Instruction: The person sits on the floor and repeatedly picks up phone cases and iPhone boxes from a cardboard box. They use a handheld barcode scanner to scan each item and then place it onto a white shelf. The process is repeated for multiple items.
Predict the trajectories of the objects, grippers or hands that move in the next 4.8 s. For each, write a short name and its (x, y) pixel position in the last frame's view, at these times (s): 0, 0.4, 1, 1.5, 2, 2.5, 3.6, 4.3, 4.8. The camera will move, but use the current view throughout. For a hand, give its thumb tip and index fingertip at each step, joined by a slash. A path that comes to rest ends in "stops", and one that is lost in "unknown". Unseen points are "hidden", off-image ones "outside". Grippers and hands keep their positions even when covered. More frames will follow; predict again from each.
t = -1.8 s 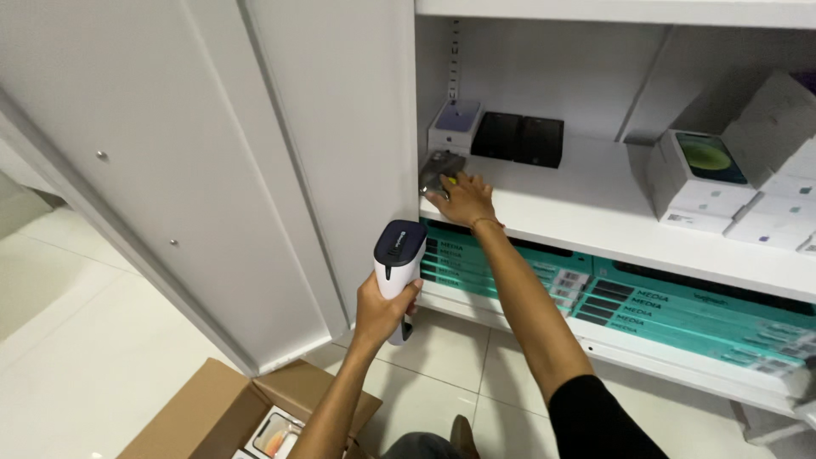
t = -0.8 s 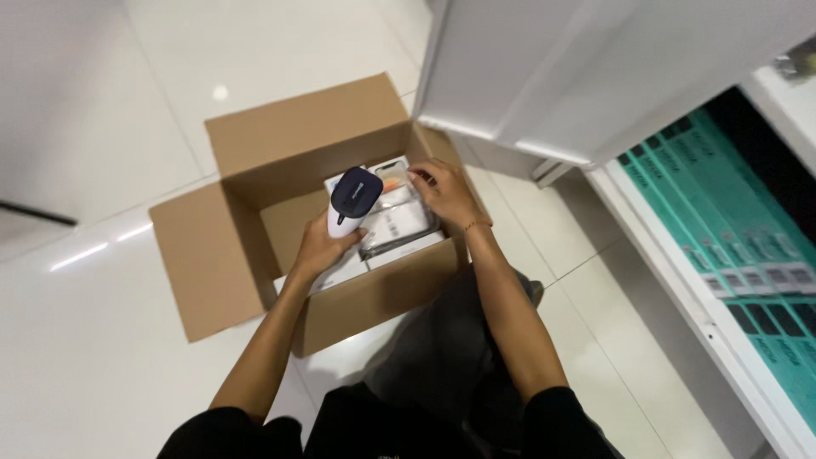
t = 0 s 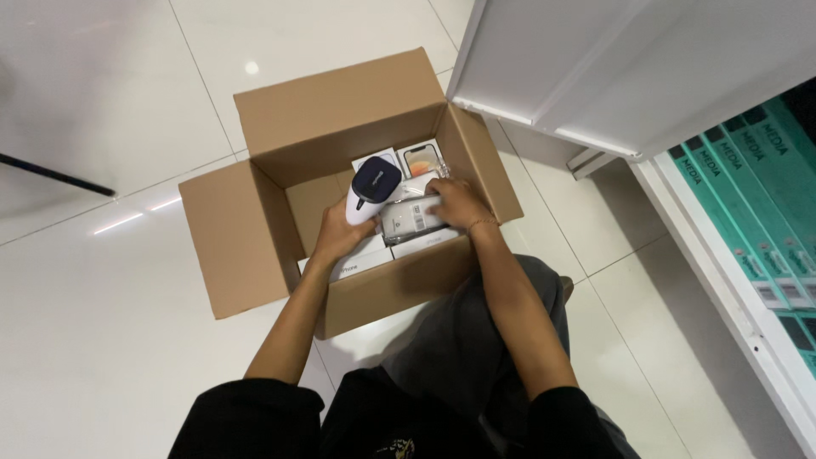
white and navy barcode scanner: (371, 190) (380, 172) (724, 268) outside outside outside outside outside outside
dark phone case in plastic wrap: (414, 217) (460, 150) (802, 358) outside outside outside outside outside outside
left hand: (377, 221)/(366, 206) (394, 201)/(378, 194) (703, 317)/(697, 283) outside outside outside outside outside outside/(787, 262)
right hand: (429, 212)/(429, 194) (472, 163)/(474, 151) (783, 395)/outside outside outside outside outside outside outside

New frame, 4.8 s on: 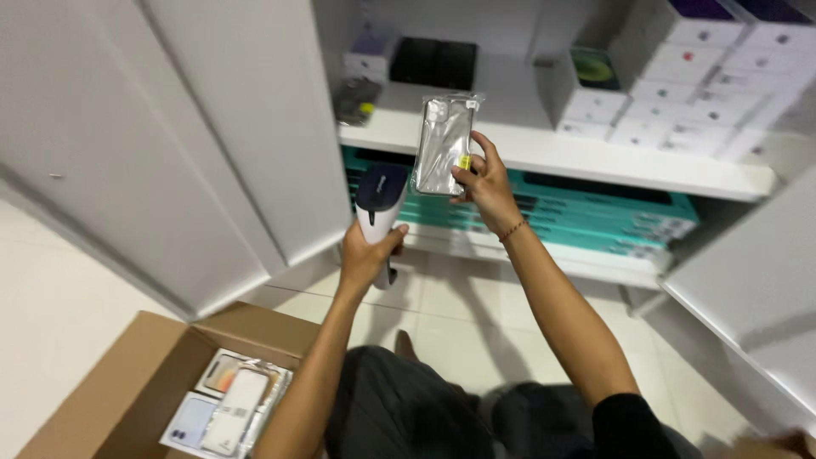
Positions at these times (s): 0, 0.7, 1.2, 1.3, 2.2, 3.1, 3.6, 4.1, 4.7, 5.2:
white and navy barcode scanner: (380, 201) (305, 176) (309, 198) (300, 209) (170, 452) (184, 439) (171, 426) (374, 254) (500, 254) (483, 240)
dark phone case in plastic wrap: (445, 145) (352, 90) (356, 90) (358, 91) hidden hidden hidden hidden (358, 120) (358, 120)
dark phone case in plastic wrap: (237, 409) (237, 409) (237, 409) (237, 409) (224, 411) (232, 391) (210, 366) (441, 282) (541, 296) (527, 260)
left hand: (404, 229)/(388, 229) (337, 195)/(322, 201) (338, 216)/(326, 220) (326, 232)/(312, 234) outside/(186, 458) (210, 455)/(192, 450) (205, 436)/(189, 440) (393, 291)/(374, 280) (521, 294)/(504, 269) (499, 276)/(487, 262)
right hand: (455, 169)/(473, 134) (341, 101)/(356, 85) (338, 116)/(364, 107) (346, 105)/(366, 95) (228, 391)/(218, 385) (267, 394)/(254, 366) (222, 348)/(220, 322) (451, 241)/(455, 229) (578, 303)/(566, 286) (556, 266)/(549, 254)

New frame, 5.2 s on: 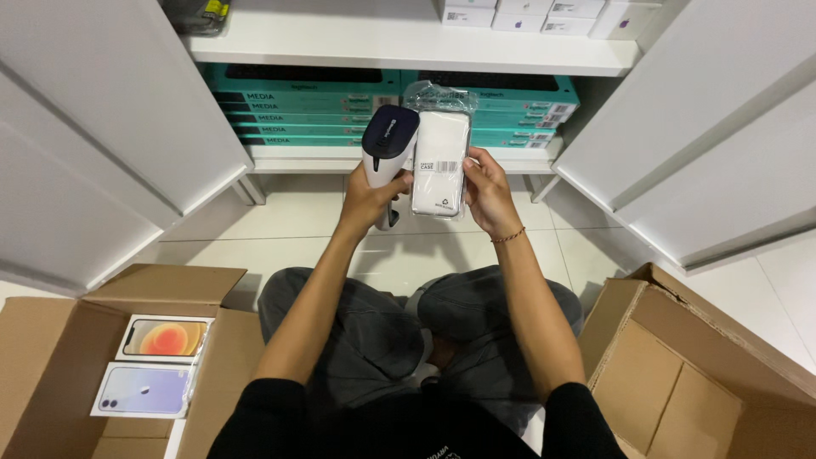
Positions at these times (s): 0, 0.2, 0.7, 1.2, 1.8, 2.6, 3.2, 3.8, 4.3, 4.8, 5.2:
white and navy barcode scanner: (389, 145) (390, 148) (406, 164) (420, 167) (408, 142) (382, 155) (263, 143) (211, 118) (216, 121) (97, 327) (114, 437)
dark phone case in plastic wrap: (440, 161) (439, 164) (443, 140) (447, 126) (441, 139) (436, 162) (337, 70) outside outside (201, 13) (201, 13)
left hand: (411, 181)/(397, 169) (413, 184)/(398, 173) (425, 196)/(408, 196) (438, 193)/(420, 220) (432, 172)/(414, 165) (413, 187)/(399, 179) (303, 165)/(288, 172) (249, 139)/(234, 147) (251, 138)/(238, 147) (144, 331)/(117, 348) (152, 435)/(127, 441)
right hand: (467, 163)/(460, 151) (467, 163)/(458, 158) (474, 142)/(467, 143) (478, 130)/(470, 129) (460, 151)/(448, 141) (443, 168)/(446, 150) (356, 109)/(361, 67) (237, 2)/outside (209, 21)/outside (156, 237)/(153, 233) (165, 367)/(153, 370)

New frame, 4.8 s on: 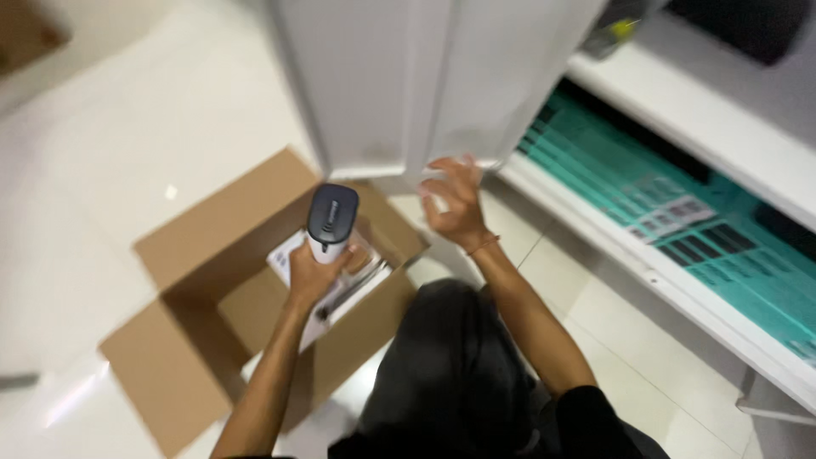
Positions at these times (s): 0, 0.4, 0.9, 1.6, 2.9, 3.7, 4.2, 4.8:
white and navy barcode scanner: (330, 222) (278, 300) (298, 298) (260, 287) (606, 247) (733, 317) (758, 333) (750, 339)
clear white phone case in plastic wrap: hidden (341, 303) (349, 299) (334, 258) (625, 285) (800, 299) (795, 300) (789, 306)
left hand: (353, 249)/(329, 246) (299, 322)/(281, 307) (303, 325)/(294, 306) (288, 304)/(271, 297) (595, 290)/(591, 263) (726, 360)/(697, 357) (761, 380)/(720, 372) (745, 383)/(706, 374)
right hand: (419, 193)/(422, 189) (333, 274)/(325, 269) (362, 286)/(363, 281) (357, 238)/(352, 239) (652, 306)/(638, 287) outside/(792, 298) outside/(791, 304) outside/(783, 309)

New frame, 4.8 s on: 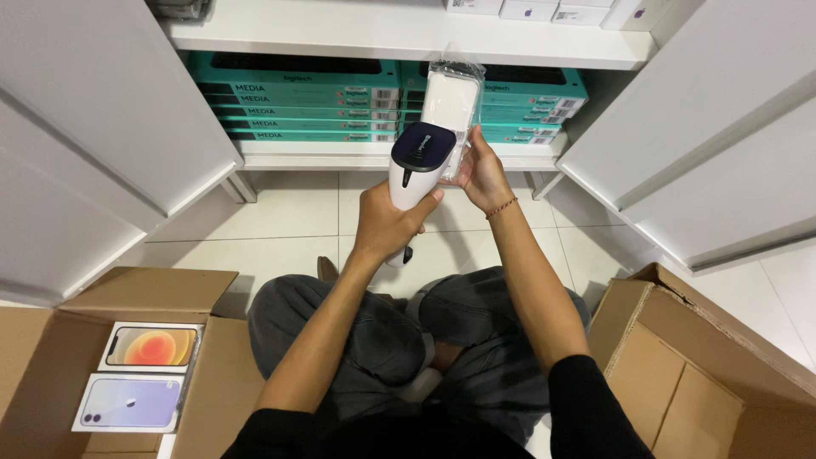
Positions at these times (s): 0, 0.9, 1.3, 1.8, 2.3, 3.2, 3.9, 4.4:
white and navy barcode scanner: (420, 163) (414, 158) (370, 156) (381, 163) (347, 145) (194, 133) (132, 259) (104, 425)
clear white phone case in plastic wrap: (449, 122) (443, 131) (440, 159) (435, 171) (404, 135) outside outside hidden
left hand: (438, 193)/(421, 207) (435, 193)/(413, 167) (407, 185)/(395, 170) (408, 201)/(395, 192) (378, 180)/(364, 177) (235, 159)/(218, 161) (175, 275)/(154, 276) (141, 430)/(107, 428)
right hand: (474, 120)/(453, 126) (466, 149)/(438, 145) (447, 168)/(461, 144) (443, 178)/(460, 148) (398, 195)/(399, 145) (220, 21)/outside (196, 38)/(206, 19) (118, 355)/(106, 353)

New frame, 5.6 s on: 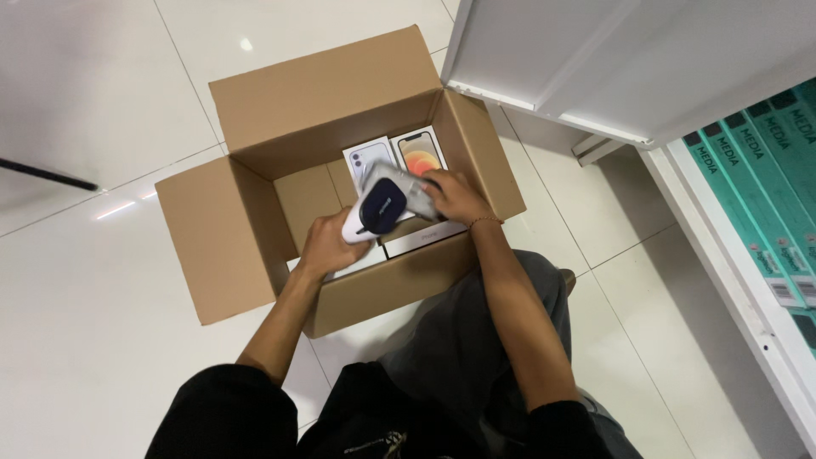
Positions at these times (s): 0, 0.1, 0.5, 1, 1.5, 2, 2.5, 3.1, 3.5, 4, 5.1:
white and navy barcode scanner: (375, 210) (364, 203) (336, 190) (336, 189) (338, 192) (345, 171) (362, 175) (361, 153) (383, 128) (787, 264) outside
dark phone case in plastic wrap: (405, 191) (404, 175) (415, 153) (415, 150) (472, 152) (460, 151) (456, 150) (465, 134) (483, 118) outside outside
left hand: (366, 242)/(361, 223) (367, 228)/(355, 219) (354, 217)/(344, 228) (352, 215)/(343, 228) (353, 219)/(343, 233) (365, 200)/(354, 212) (378, 203)/(364, 209) (374, 180)/(362, 184) (399, 158)/(388, 164) (768, 317)/(754, 286) outside
right hand: (423, 182)/(417, 181) (426, 180)/(421, 175) (443, 158)/(432, 159) (437, 176)/(433, 154) (457, 166)/(431, 172) (458, 159)/(425, 174) (454, 155)/(420, 169) (467, 145)/(438, 146) (494, 136)/(482, 126) outside outside

